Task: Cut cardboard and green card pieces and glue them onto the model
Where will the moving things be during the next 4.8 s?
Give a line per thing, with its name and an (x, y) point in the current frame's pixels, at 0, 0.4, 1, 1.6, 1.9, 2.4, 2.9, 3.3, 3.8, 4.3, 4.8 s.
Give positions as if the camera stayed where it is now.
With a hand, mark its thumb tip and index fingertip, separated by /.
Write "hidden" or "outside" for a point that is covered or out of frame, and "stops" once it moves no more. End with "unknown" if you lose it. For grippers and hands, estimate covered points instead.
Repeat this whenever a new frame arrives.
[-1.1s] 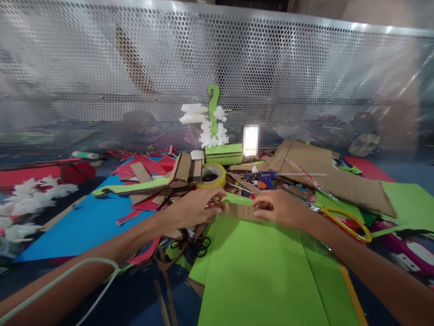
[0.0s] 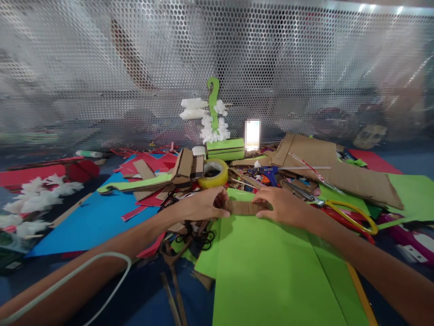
left hand: (232, 215)/(227, 203) (228, 212)/(227, 206) (227, 210)/(223, 207) (228, 214)/(228, 208) (231, 216)/(229, 209) (232, 216)/(228, 210) (235, 205)/(239, 200) (233, 207)/(240, 195) (231, 208)/(237, 197) (231, 209)/(237, 199) (228, 212)/(231, 208)
right hand: (257, 216)/(253, 205) (256, 216)/(250, 204) (253, 214)/(245, 204) (253, 215)/(246, 204) (255, 205)/(247, 205) (255, 205)/(248, 204) (257, 200)/(252, 197) (259, 197)/(253, 196) (259, 198)/(255, 198) (259, 201)/(257, 200) (259, 206)/(259, 207)

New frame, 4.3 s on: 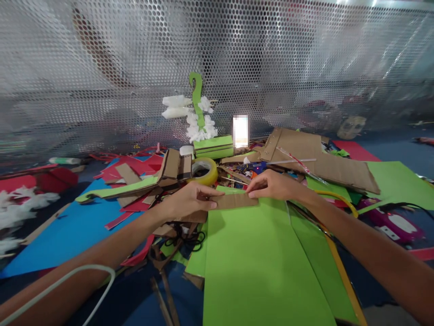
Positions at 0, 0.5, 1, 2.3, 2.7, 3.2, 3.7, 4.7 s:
brown cardboard strip: (234, 201) (234, 208) (232, 211) (240, 208) (241, 208) (238, 210) (240, 211) (242, 211)
blue glue gun: (258, 167) (258, 167) (258, 167) (258, 167) (258, 167) (264, 162) (275, 161) (273, 145)
left hand: (220, 208)/(226, 197) (217, 211)/(222, 207) (211, 214)/(214, 212) (235, 214)/(253, 213) (234, 215)/(251, 213) (236, 210)/(252, 213) (230, 221)/(251, 216) (238, 227)/(249, 215)
right hand: (248, 197)/(246, 197) (248, 202)/(248, 203) (247, 205)/(246, 204) (272, 176)/(274, 176) (273, 178)/(276, 178) (267, 170)/(267, 160) (277, 165)/(278, 156) (269, 153)/(273, 147)

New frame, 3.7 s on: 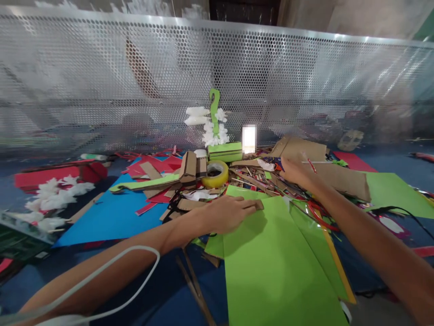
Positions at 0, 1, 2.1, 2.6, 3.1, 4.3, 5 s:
brown cardboard strip: (250, 206) (251, 207) (252, 206) (247, 209) (241, 208) stops
blue glue gun: (279, 167) (279, 152) (268, 176) (271, 176) (275, 175) stops
right hand: (282, 171)/(282, 162) (275, 159)/(279, 154) (267, 178)/(268, 171) (251, 194)/(251, 194) (259, 206)/(257, 210) stops

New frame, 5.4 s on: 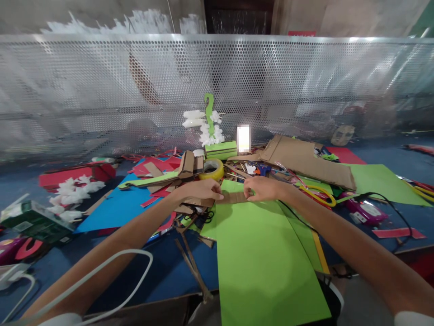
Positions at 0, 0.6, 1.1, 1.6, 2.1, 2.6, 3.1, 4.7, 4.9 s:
brown cardboard strip: (233, 197) (234, 197) (234, 197) (235, 197) (236, 196) (236, 197) (233, 199) (177, 224) (177, 239)
green card sheet: (262, 255) (262, 255) (262, 255) (262, 255) (262, 255) (261, 252) (247, 254) (196, 271) (193, 275)
plastic pack of coloured paper: (304, 234) (304, 234) (304, 234) (304, 234) (304, 234) (304, 234) (304, 234) (304, 234) (268, 226)
left hand: (224, 199)/(218, 199) (224, 199)/(219, 198) (223, 198)/(224, 199) (221, 198)/(224, 198) (221, 203)/(227, 196) (221, 204)/(225, 203) (232, 201)/(227, 202) (174, 215)/(177, 219) (176, 227)/(179, 234)
right hand: (250, 199)/(247, 199) (236, 192)/(232, 192) (236, 193)/(231, 192) (236, 193)/(231, 192) (238, 193)/(233, 192) (237, 194)/(232, 193) (232, 194)/(228, 194) (247, 185)/(245, 179) (222, 187)/(227, 181)

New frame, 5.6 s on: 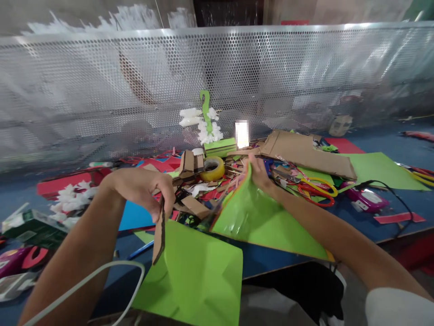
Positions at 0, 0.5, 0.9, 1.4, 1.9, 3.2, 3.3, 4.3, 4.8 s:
brown cardboard strip: (159, 235) (115, 246) (117, 243) (180, 202) (234, 189) (237, 189) (237, 190) (237, 194) (240, 195)
green card sheet: (197, 273) (184, 278) (187, 275) (212, 252) (256, 244) (262, 239) (262, 239) (261, 236) (261, 236)
plastic pack of coloured paper: (283, 210) (290, 204) (282, 217) (277, 218) (304, 222) stops
left hand: (159, 225)/(168, 220) (140, 217)/(144, 228) (141, 214)/(146, 227) (182, 195)/(185, 200) (236, 193)/(230, 194) (226, 196)/(231, 186) (226, 196)/(230, 187) (227, 196)/(227, 195) (229, 196)/(242, 199)

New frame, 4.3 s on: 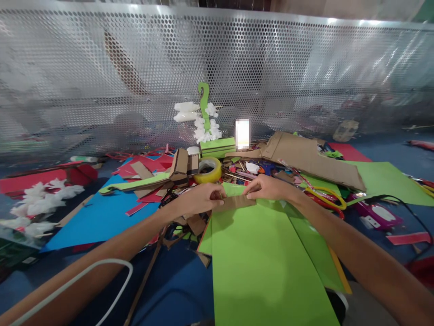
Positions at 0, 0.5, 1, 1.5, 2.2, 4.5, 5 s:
brown cardboard strip: (235, 202) (238, 202) (242, 201) stops
left hand: (223, 203)/(223, 201) (225, 203)/(239, 207) (232, 206)/(244, 209) (240, 212)/(251, 205) (242, 211)/(255, 203) (237, 203)/(255, 204) (234, 202)/(255, 205)
right hand: (247, 197)/(242, 197) (249, 197)/(242, 197) (247, 172)/(246, 172) (248, 173)/(242, 169) (247, 172)/(242, 165) unknown

